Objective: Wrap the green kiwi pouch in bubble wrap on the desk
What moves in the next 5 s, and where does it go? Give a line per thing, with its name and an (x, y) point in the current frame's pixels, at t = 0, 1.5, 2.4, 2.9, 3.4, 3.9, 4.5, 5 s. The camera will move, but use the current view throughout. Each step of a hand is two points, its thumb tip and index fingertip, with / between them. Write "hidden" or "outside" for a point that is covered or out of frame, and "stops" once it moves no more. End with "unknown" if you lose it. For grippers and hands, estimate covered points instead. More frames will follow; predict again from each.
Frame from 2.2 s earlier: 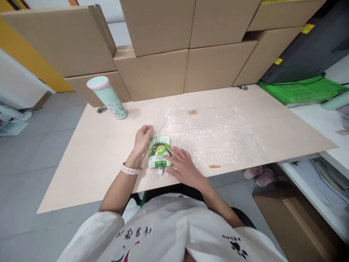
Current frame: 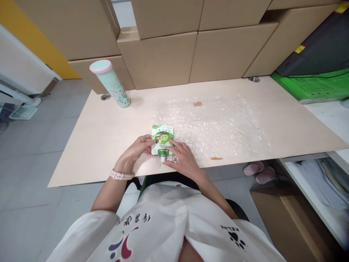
green kiwi pouch: (162, 141) (186, 138) (205, 136) (207, 135) (197, 137) (222, 134) (223, 136) (224, 136)
clear bubble wrap sheet: (207, 131) (213, 126) (219, 128) (226, 130) (218, 132) (229, 129) (228, 132) (227, 129)
left hand: (160, 140)/(156, 141) (180, 144)/(175, 134) (207, 159)/(214, 148) (203, 156)/(213, 147) (200, 155)/(188, 135) (223, 159)/(233, 152) (226, 162)/(232, 154) (224, 163)/(233, 153)
right hand: (164, 162)/(164, 148) (203, 147)/(197, 147) (215, 152)/(213, 147) (219, 153)/(216, 145) (200, 158)/(197, 142) (223, 161)/(218, 156) (249, 161)/(255, 159) (244, 153)/(245, 150)

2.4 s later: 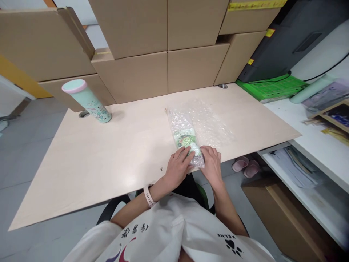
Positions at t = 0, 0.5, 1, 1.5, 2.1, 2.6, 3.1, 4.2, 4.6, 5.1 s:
green kiwi pouch: (187, 143) (187, 141) (178, 145) (200, 138) (202, 140) (203, 140) (204, 142) (197, 162) (182, 143) (177, 137)
clear bubble wrap sheet: (197, 133) (203, 135) (195, 137) (205, 133) (207, 135) (204, 133) (205, 136) (196, 168) (182, 145) (177, 140)
left hand: (191, 164)/(196, 152) (188, 162)/(195, 152) (181, 162)/(169, 144) (204, 162)/(211, 155) (209, 164)/(213, 155) (207, 165)/(214, 155) (204, 161)/(207, 161) (180, 155)/(192, 138) (182, 140)/(179, 129) (176, 143)/(175, 127)
right hand: (198, 156)/(195, 152) (200, 157)/(196, 149) (183, 164)/(179, 149) (205, 164)/(200, 160) (228, 160)/(233, 157) (221, 154)/(222, 151) (220, 160)/(219, 161) (199, 179)/(202, 183) (189, 144)/(196, 132) (177, 140)/(175, 127)

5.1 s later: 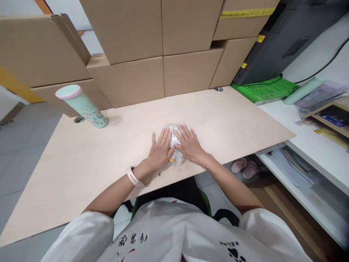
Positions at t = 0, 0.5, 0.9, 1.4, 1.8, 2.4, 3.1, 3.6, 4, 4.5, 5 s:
green kiwi pouch: (174, 141) (173, 142) (174, 143) (174, 141) (169, 140) (184, 142) (164, 146) (162, 150) (150, 151) (150, 152) (149, 156)
clear bubble wrap sheet: (175, 144) (174, 145) (175, 146) (175, 142) (168, 126) (190, 133) (186, 134) (189, 138) stops
left hand: (174, 147)/(172, 131) (174, 149)/(172, 133) (173, 153)/(170, 138) (175, 157)/(171, 139) (156, 142)/(152, 132) (168, 150)/(168, 140) (142, 137)/(142, 134) (152, 137)/(154, 134) (135, 141)/(133, 136) (141, 143)/(141, 137) (138, 142)/(138, 145)
right hand: (175, 144)/(173, 131) (175, 144)/(176, 133) (184, 139)/(184, 134) (183, 134)/(183, 136) (187, 113)/(189, 116) (210, 125)/(210, 127) (175, 144)/(172, 145) (164, 147)/(160, 144) (162, 161)/(160, 151) stops

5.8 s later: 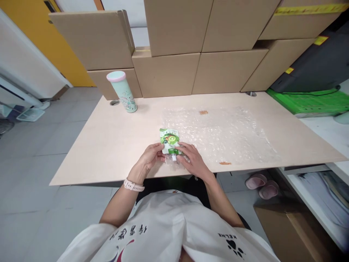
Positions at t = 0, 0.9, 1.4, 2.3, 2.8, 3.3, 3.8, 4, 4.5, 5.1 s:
green kiwi pouch: (170, 142) (173, 145) (181, 149) (178, 149) (175, 148) (175, 146) (177, 146) (179, 146) (195, 141) (198, 145)
clear bubble wrap sheet: (215, 136) (212, 134) (214, 134) (202, 132) (204, 133) (206, 132) (208, 132) (201, 130) (198, 126) (208, 132)
left hand: (167, 145)/(166, 147) (171, 151)/(171, 143) (171, 147)/(169, 150) (162, 148)/(157, 154) (171, 154)/(176, 154) (168, 156)/(175, 155) (159, 147)/(174, 147) (166, 142)/(175, 144) (185, 131)/(187, 133) (195, 130)/(197, 131)
right hand: (177, 157)/(173, 148) (178, 140)/(180, 132) (187, 139)/(184, 141) (181, 141)/(183, 137) (177, 144)/(174, 143) (165, 177)/(168, 155) (177, 165)/(172, 162) (189, 160)/(183, 158) (211, 139)/(209, 143) (212, 151)/(212, 155)

